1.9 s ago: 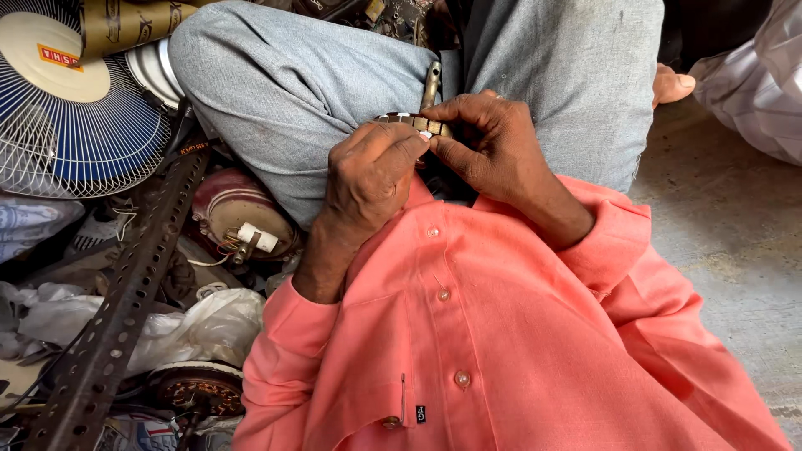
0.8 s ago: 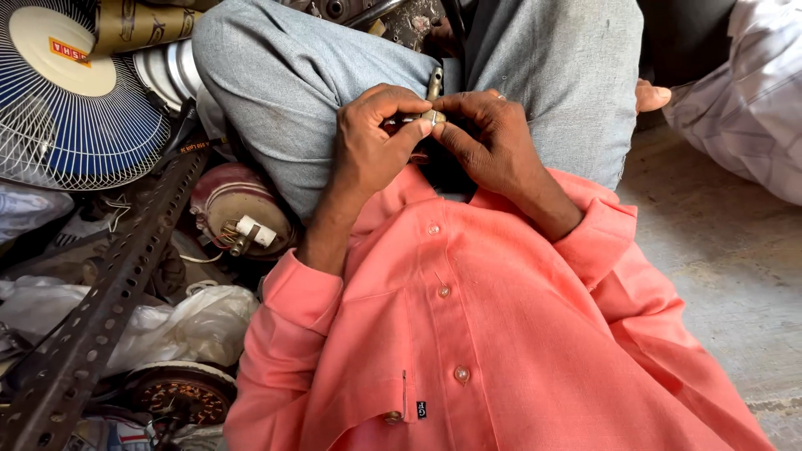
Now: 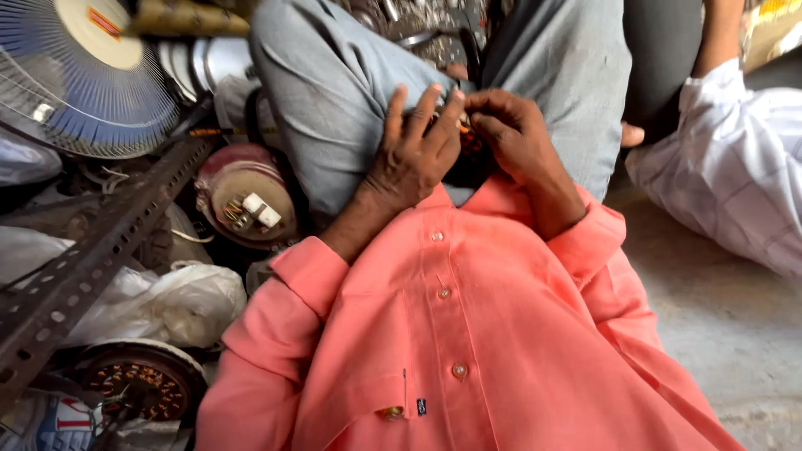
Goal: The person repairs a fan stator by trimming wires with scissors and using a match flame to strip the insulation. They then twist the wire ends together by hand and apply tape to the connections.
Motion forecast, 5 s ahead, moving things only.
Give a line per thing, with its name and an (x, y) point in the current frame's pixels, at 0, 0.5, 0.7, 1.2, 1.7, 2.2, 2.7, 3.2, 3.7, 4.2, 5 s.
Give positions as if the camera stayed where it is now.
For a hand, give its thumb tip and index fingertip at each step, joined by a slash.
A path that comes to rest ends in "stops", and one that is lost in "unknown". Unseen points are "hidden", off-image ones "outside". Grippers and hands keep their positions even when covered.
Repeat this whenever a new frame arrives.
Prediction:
copper-wound fan stator with shaft: (459, 130) (451, 131) (453, 142) (425, 147) (408, 137) (413, 136) (452, 123) (483, 171) (488, 175) (467, 141) (474, 131)
left hand: (452, 138)/(451, 123) (427, 142)/(421, 142) (436, 144)/(443, 117) (468, 178)/(478, 164) (205, 280)/(211, 279) (184, 320)/(176, 318) (398, 174)/(374, 111) (465, 246)/(451, 212) (482, 197)/(488, 171) (419, 139)/(412, 121) (437, 150)/(453, 135)
right hand: (475, 117)/(460, 105) (500, 92)/(491, 71) (544, 65)/(497, 60) (506, 120)/(468, 91) (421, 149)/(427, 110) (430, 151)/(429, 111) (502, 130)/(484, 83) (545, 84)/(455, 80) (554, 77)/(429, 87) (529, 80)/(437, 84) (537, 82)/(447, 75)

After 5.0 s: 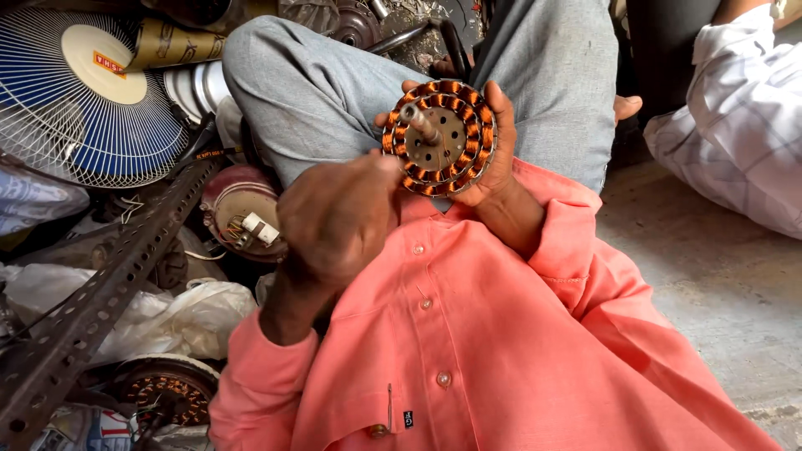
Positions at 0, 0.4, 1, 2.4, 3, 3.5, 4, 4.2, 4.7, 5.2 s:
copper-wound fan stator with shaft: (439, 138) (436, 133) (439, 135) (388, 153) (386, 144) (424, 144) (406, 161) (395, 191) (398, 198) (383, 187)
left hand: (382, 173)/(387, 161) (435, 173)/(460, 138) (445, 176)/(471, 149) (334, 197)/(328, 177) (364, 182)/(358, 170) (392, 169)/(389, 183) (393, 149)/(392, 138) (390, 162)/(386, 148) (388, 179)/(382, 178) (351, 187)/(344, 179)
right hand: (499, 81)/(404, 83) (493, 83)/(405, 86) (488, 82)/(407, 90) (426, 105)/(377, 101) (425, 136)/(417, 90) (466, 115)/(431, 77) (459, 112)/(387, 115) (431, 155)/(425, 119) (416, 193)/(404, 179) (394, 167)/(391, 141)

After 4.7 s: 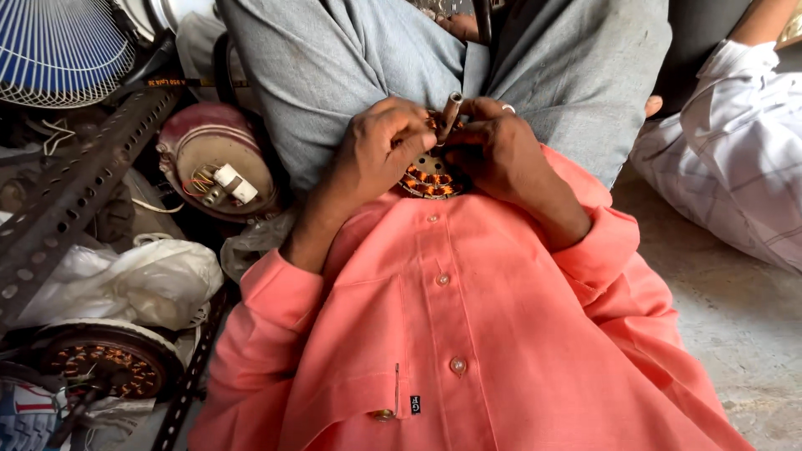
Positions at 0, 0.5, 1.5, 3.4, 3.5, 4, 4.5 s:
copper-wound fan stator with shaft: (435, 159) (434, 146) (476, 102) (535, 27) (541, 22) (518, 90) (517, 136)
orange-handled scissors: hidden hidden hidden hidden hidden (395, 102) (453, 149)
left hand: (433, 137)/(422, 133) (396, 140)/(384, 129) (288, 87)/(283, 68) unknown
right hand: (453, 156)/(442, 138) (454, 124)/(453, 90) (525, 23)/(511, 42) outside outside (564, 29)/(536, 34) (548, 61)/(515, 72)

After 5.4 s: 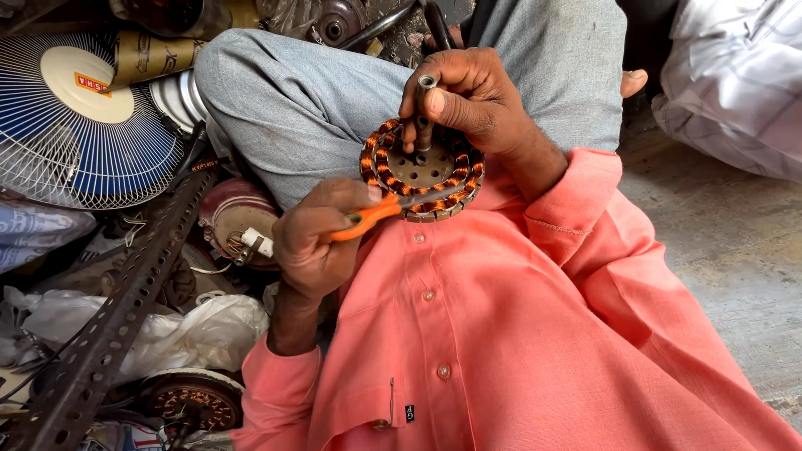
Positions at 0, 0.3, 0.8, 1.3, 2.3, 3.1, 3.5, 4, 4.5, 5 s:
copper-wound fan stator with shaft: (422, 167) (417, 155) (413, 117) (420, 114) (397, 143) (269, 179) (293, 161) (296, 165) (292, 172) (295, 162)
orange-handled scissors: (383, 210) (276, 226) (433, 179) (366, 176) (328, 226) stops
left hand: (371, 216)/(346, 222) (275, 264)/(248, 253) (437, 202)/(431, 203) (378, 202)/(369, 199) (403, 158)/(388, 149) (338, 192)/(192, 130) (342, 204)/(241, 132) (323, 197)/(278, 161) (296, 182)/(273, 166) (339, 204)/(252, 142)
right hand: (427, 100)/(410, 112) (425, 89)/(410, 98) (436, 53)/(426, 57) (446, 47)/(436, 50) (399, 104)/(395, 96) (317, 156)/(296, 87) (334, 138)/(328, 130) (333, 124)/(333, 125) (332, 134)/(334, 136) (332, 131)/(331, 127)

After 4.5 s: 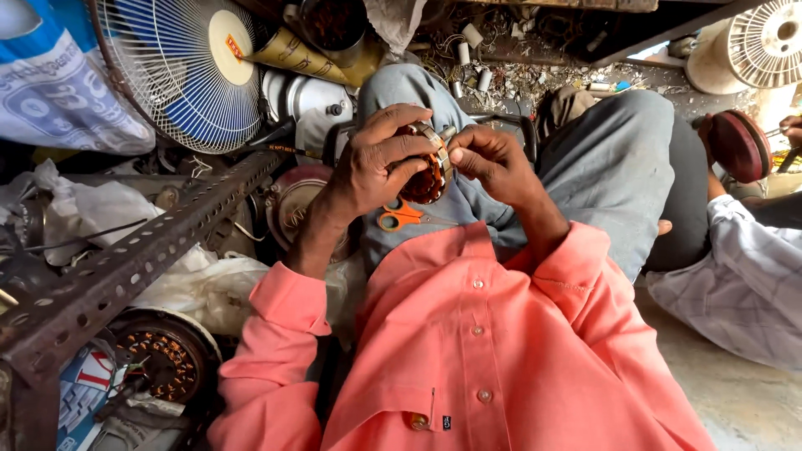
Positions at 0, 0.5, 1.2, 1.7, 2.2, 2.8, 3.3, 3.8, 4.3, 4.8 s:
copper-wound fan stator with shaft: (419, 163) (419, 158) (418, 176) (415, 174) (411, 177) (412, 186) (415, 181) (416, 169) (402, 159) (427, 164)
left hand: (426, 170)/(429, 147) (434, 206)/(432, 122) (438, 214)/(422, 121) (411, 164)/(415, 143) (411, 162)/(413, 154) (414, 158)/(416, 149) (392, 144)/(392, 143) (431, 182)/(434, 181) (446, 201)/(466, 189) (448, 204)/(455, 181)
right hand: (458, 153)/(453, 156) (451, 153)/(448, 150) (445, 147)/(438, 147) (457, 151)/(450, 149) (450, 155)/(445, 147) (448, 210)/(444, 208) (420, 202)/(431, 148) (430, 221)/(428, 209) (437, 214)/(431, 213) (436, 212)/(432, 204)

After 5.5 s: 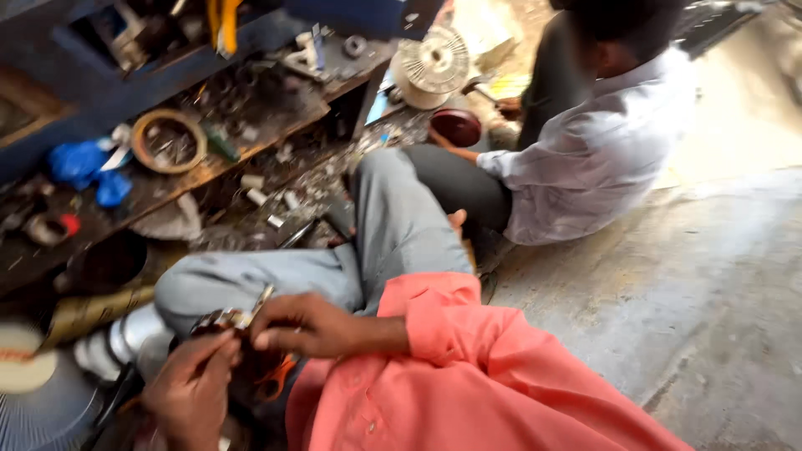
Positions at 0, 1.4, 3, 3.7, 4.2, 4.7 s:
copper-wound fan stator with shaft: (233, 338) (243, 343) (239, 354) (239, 350) (256, 351) (255, 353)
left hand: (232, 338)/(226, 330) (243, 328)/(233, 325) (240, 332)/(233, 327) (227, 331)/(207, 312) unknown
right hand: (265, 345)/(264, 343) (275, 344)/(228, 297) (258, 341)/(224, 305) (276, 304)/(268, 280) (295, 365)/(264, 334) (299, 348)/(276, 316)

